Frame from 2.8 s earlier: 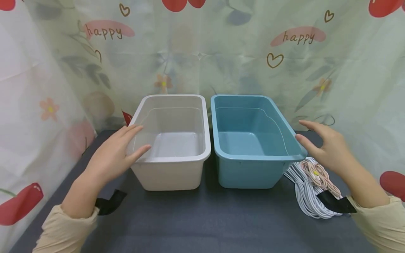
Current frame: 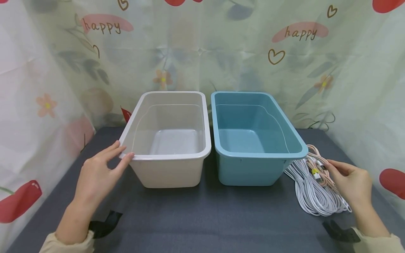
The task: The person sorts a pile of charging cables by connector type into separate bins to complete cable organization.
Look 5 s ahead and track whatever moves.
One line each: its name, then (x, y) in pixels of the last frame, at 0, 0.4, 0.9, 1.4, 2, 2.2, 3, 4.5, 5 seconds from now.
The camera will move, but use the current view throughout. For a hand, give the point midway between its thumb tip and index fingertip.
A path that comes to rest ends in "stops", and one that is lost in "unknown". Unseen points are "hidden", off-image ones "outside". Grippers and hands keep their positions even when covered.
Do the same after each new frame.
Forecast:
small pink coiled cable: (318, 156) (321, 141) (321, 124) (305, 112) (280, 98) (273, 95) (233, 87) (183, 89) (180, 86)
right hand: (322, 161) (328, 148) (327, 132) (312, 119) (290, 105) (283, 101) (242, 92) (189, 91) (186, 88)

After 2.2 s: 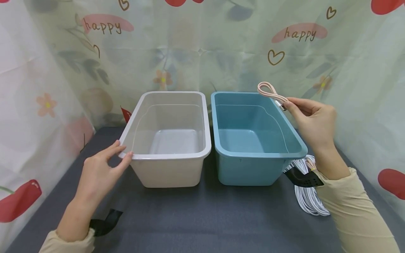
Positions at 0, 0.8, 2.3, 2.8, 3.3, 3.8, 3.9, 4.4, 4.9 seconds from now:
small pink coiled cable: (273, 95) (233, 87) (183, 89) (181, 86) (182, 91) (183, 96) (184, 96) (188, 97) (184, 138)
right hand: (282, 102) (242, 92) (189, 91) (187, 88) (187, 91) (189, 97) (190, 97) (192, 98) (189, 99)

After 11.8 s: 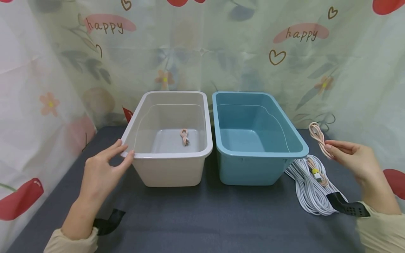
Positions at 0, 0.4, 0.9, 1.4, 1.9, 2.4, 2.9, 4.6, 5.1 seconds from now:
thick pink coiled cable: hidden (316, 131) (310, 123) (294, 114) (274, 106) (256, 102) (236, 98) (191, 95) (186, 94)

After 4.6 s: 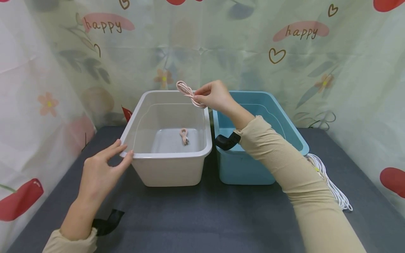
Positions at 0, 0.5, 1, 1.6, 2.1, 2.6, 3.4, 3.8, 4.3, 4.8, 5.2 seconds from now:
thick pink coiled cable: (190, 94) (186, 94) (183, 95) (184, 98) (188, 102) (189, 103) (195, 140) stops
right hand: (194, 98) (189, 98) (185, 100) (186, 102) (189, 105) (190, 106) (190, 101) (192, 96) (197, 98) (211, 103) (228, 111)

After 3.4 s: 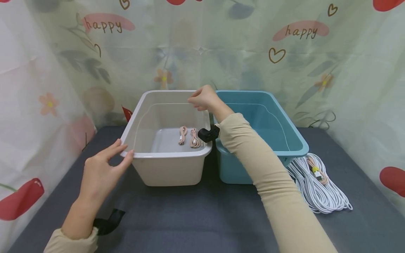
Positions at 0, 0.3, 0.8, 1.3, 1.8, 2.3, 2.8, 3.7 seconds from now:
right hand: (190, 100) (192, 95) (197, 98) (211, 102) (228, 110) (253, 118) (283, 127) (314, 151)

